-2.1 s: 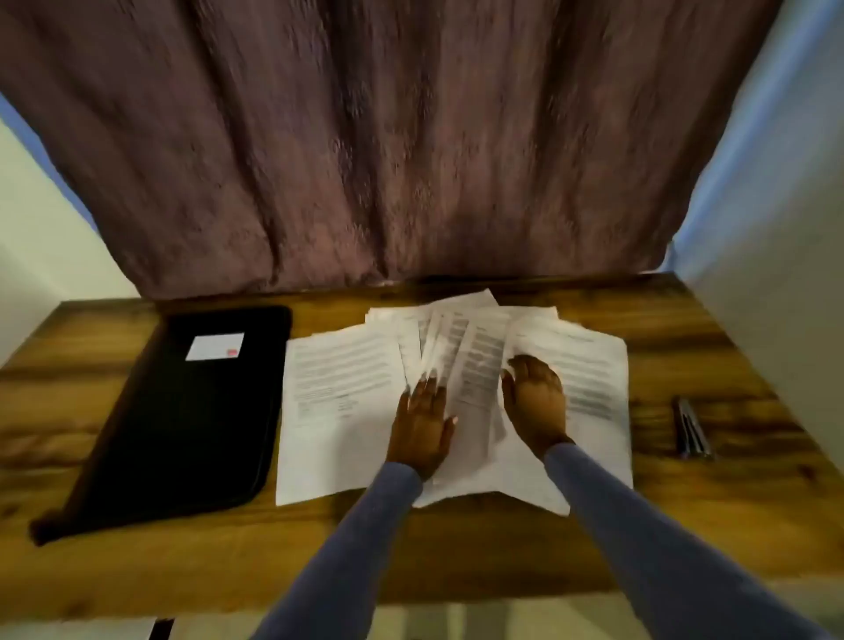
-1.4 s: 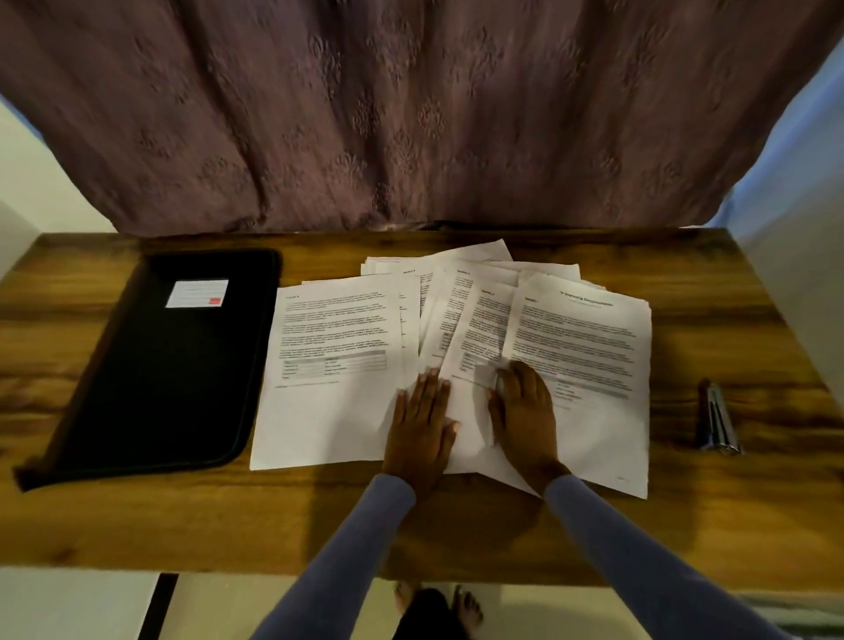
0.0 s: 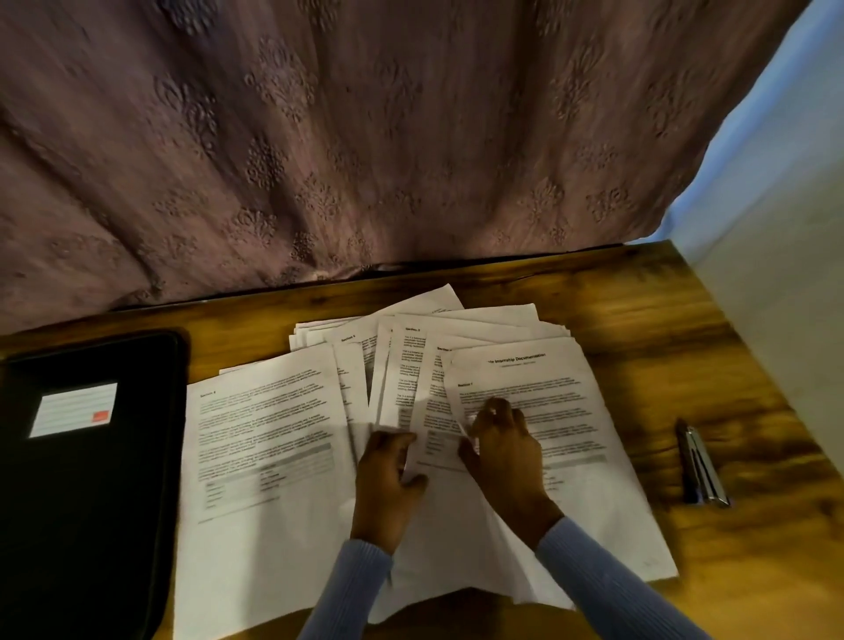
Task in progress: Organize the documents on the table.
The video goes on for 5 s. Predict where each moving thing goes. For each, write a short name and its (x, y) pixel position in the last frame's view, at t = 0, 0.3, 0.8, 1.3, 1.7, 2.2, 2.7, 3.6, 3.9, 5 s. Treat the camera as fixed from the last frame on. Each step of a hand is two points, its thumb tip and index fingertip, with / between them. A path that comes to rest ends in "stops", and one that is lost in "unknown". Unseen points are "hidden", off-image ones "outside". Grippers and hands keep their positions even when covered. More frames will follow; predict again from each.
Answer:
bunch of printed sheets with a title page on top: (554, 449) (571, 436) (529, 449) (521, 446) (516, 447) (509, 450) (505, 449) (511, 441) (508, 445) (508, 435)
loose pile of printed papers: (429, 455) (429, 455) (407, 460) (401, 462) (400, 465) (395, 470) (388, 467) (388, 467) (388, 467) (400, 460)
printed sheet with text and a table: (268, 482) (268, 482) (268, 482) (268, 482) (268, 482) (268, 482) (261, 485) (332, 484) (331, 484) (285, 477)
left hand: (425, 473)/(418, 434) (424, 474)/(419, 434) (438, 441)/(434, 410) (432, 402)/(421, 381) (404, 416)/(383, 382) (416, 446)/(414, 416) (386, 445)/(364, 404) (443, 478)/(416, 429) (446, 473)/(415, 425) (442, 430)/(436, 379)
right hand: (459, 444)/(478, 416) (514, 400)/(516, 389) (466, 395)/(465, 378) (441, 390)/(454, 388) (458, 397)/(462, 348) (467, 384)/(482, 347) (460, 391)/(476, 347) (454, 419)/(459, 365) (453, 423)/(454, 371) (451, 388)/(460, 356)

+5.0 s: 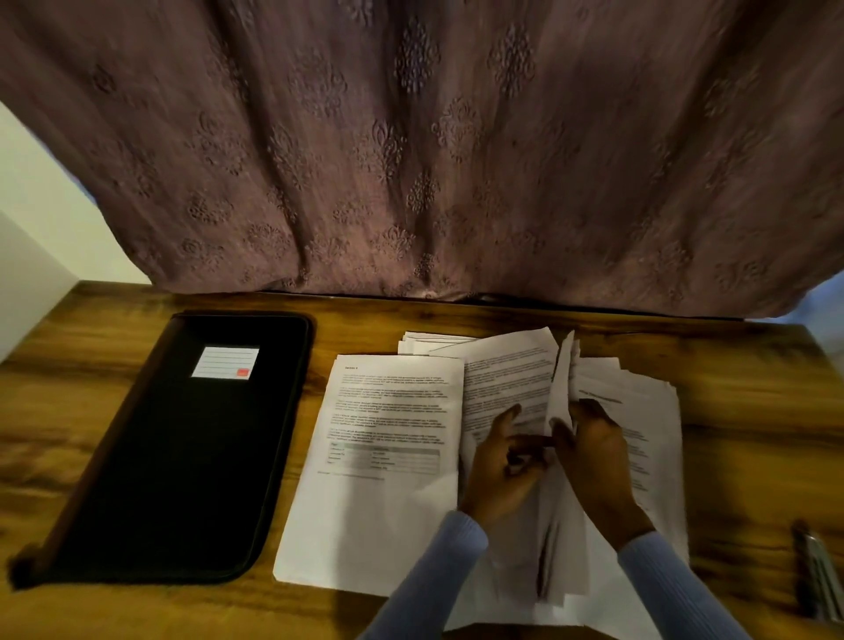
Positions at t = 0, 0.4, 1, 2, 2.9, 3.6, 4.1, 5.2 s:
bunch of printed sheets with a title page on top: (600, 482) (628, 485) (629, 500) (621, 474) (633, 458) (633, 494) (566, 475) (556, 476)
loose pile of printed papers: (508, 468) (527, 476) (519, 485) (523, 484) (533, 483) (526, 486) (474, 479) (443, 484)
printed sheet with text and a table: (382, 462) (382, 462) (382, 462) (382, 462) (382, 462) (381, 464) (436, 479) (420, 501)
left hand: (533, 459)/(537, 407) (562, 526)/(566, 453) (547, 460)/(539, 425) (543, 512)/(531, 464) (519, 497)/(524, 471) (486, 467)/(472, 424) (468, 477)/(464, 455) (386, 430)/(387, 432)
right hand: (548, 421)/(560, 392) (585, 440)/(597, 401) (563, 451)/(576, 401) (594, 417)/(599, 394) (618, 418)/(624, 398) (581, 441)/(585, 425) (519, 457)/(517, 442) (523, 454)/(520, 435)

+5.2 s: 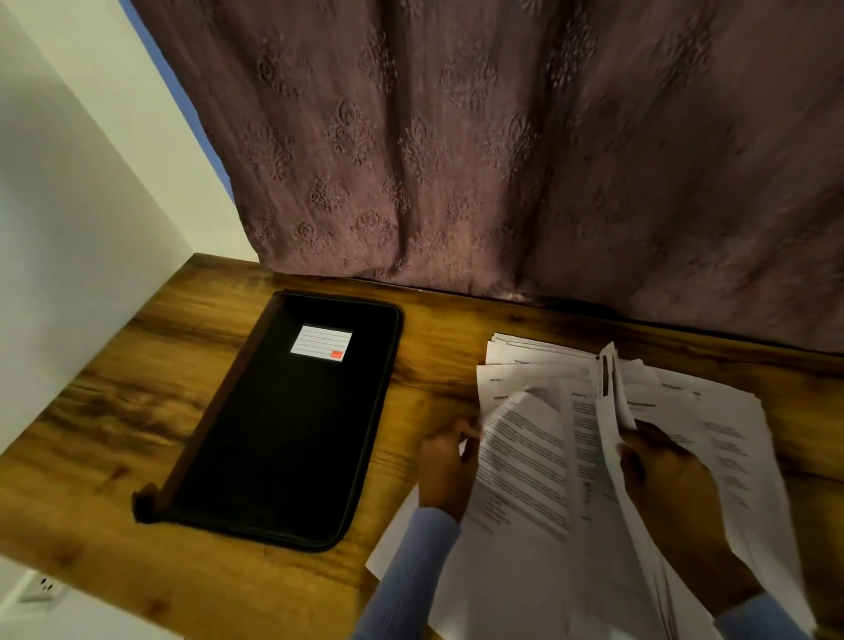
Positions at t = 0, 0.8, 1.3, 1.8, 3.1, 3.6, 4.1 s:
bunch of printed sheets with a title page on top: (666, 508) (680, 524) (713, 533) (726, 537) (711, 534) stops
loose pile of printed papers: (534, 495) (557, 508) (576, 513) (574, 502) (566, 499) (571, 492) (571, 492)
printed sheet with text and a table: (508, 508) (548, 520) hidden hidden hidden hidden hidden
left hand: (477, 430)/(477, 433) (537, 445)/(521, 421) (524, 426)/(527, 425) (600, 445)/(590, 431) (535, 436)/(519, 400) (549, 439)/(543, 422) (519, 404)/(506, 402)
right hand: (625, 478)/(626, 457) (636, 480)/(641, 455) (666, 483)/(673, 462) (659, 501)/(665, 477) (646, 489)/(648, 463) stops

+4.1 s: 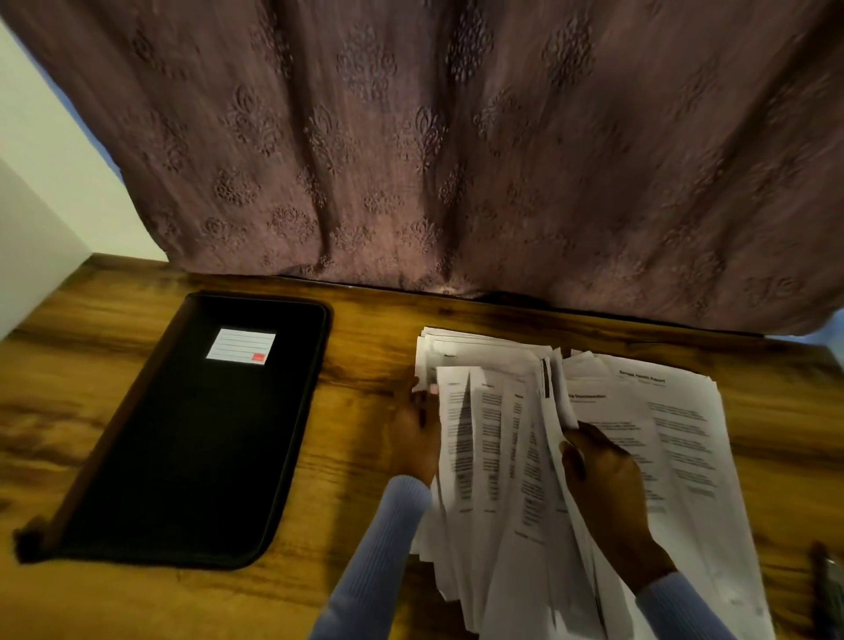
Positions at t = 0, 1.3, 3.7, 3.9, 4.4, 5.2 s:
bunch of printed sheets with a title page on top: (613, 499) (623, 495) (616, 497) (619, 474) (677, 463) (599, 515)
loose pile of printed papers: (491, 478) (494, 466) (512, 480) (512, 480) (512, 480) (499, 515)
single printed page with a table: hidden hidden (430, 402) (428, 371) (488, 368) (514, 500)
left hand: (444, 396)/(432, 394) (496, 396)/(488, 383) (419, 370)/(428, 362) (417, 301)/(416, 314) (391, 265)/(385, 275) (485, 440)/(467, 421)
right hand: (562, 468)/(564, 441) (576, 468)/(574, 438) (578, 465)/(581, 445) (586, 457)/(589, 439) (670, 416)/(667, 402) (548, 439)/(544, 392)

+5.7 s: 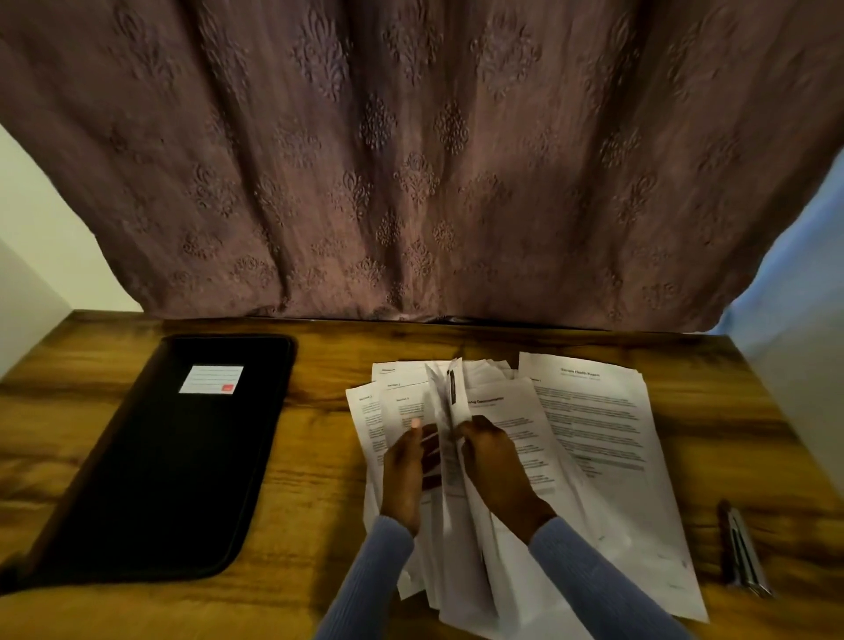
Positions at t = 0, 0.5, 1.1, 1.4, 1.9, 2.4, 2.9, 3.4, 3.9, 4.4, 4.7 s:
bunch of printed sheets with a title page on top: (514, 488) (532, 474) (571, 458) (597, 458) (610, 489) (593, 492) (557, 486) (521, 465) stops
loose pile of printed papers: (422, 488) (435, 480) (455, 478) (455, 481) (462, 479) (455, 480) (439, 475) (413, 475) (412, 472) (406, 473) (404, 473)
left hand: (420, 424)/(431, 421) (439, 451)/(424, 431) (496, 467)/(485, 431) (488, 450)/(474, 425) (521, 448)/(506, 420) (502, 470)/(481, 418) (453, 439)/(443, 417) (405, 418)/(409, 416) (426, 427)/(427, 421) (420, 434)/(415, 418) (427, 431)/(426, 417)
right hand: (458, 431)/(453, 427) (506, 457)/(499, 396) (548, 447)/(546, 419) (555, 406)/(558, 384) (570, 443)/(567, 424) (547, 456)/(541, 438) (503, 466)/(498, 446) (463, 462)/(453, 445) (466, 455)/(456, 439) stops

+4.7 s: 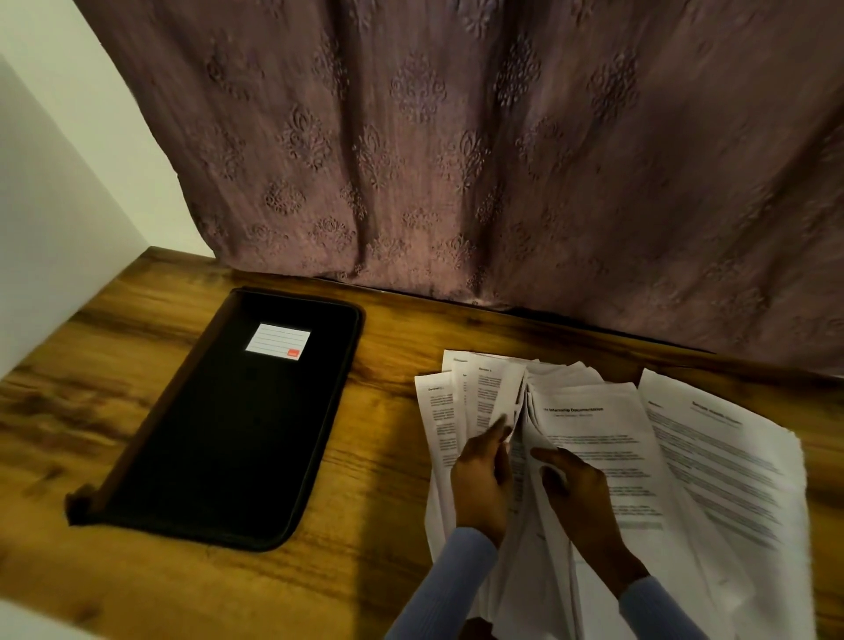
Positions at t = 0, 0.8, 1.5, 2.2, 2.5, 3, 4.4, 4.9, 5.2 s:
bunch of printed sheets with a title page on top: (607, 499) (694, 503) (712, 548) (723, 570) (715, 568) (715, 567) (702, 562) (671, 548) (669, 543)
loose pile of printed papers: (481, 488) (528, 498) (534, 510) (535, 497) (538, 496) (527, 495) (520, 494) stops
left hand: (507, 442)/(507, 426) (522, 429)/(493, 385) (582, 549)/(568, 488) (588, 513)/(613, 480) (609, 530)/(633, 513) (586, 491)/(590, 472) (567, 508)/(558, 457) (573, 468)/(566, 460) (571, 486)/(598, 483)
right hand: (547, 475)/(539, 452) (668, 446)/(664, 421) (689, 475)/(688, 452) (665, 483)/(673, 471) (625, 472)/(632, 480) (663, 485)/(669, 483) (634, 482)/(648, 472) (595, 485)/(598, 470) (597, 491)/(600, 474)

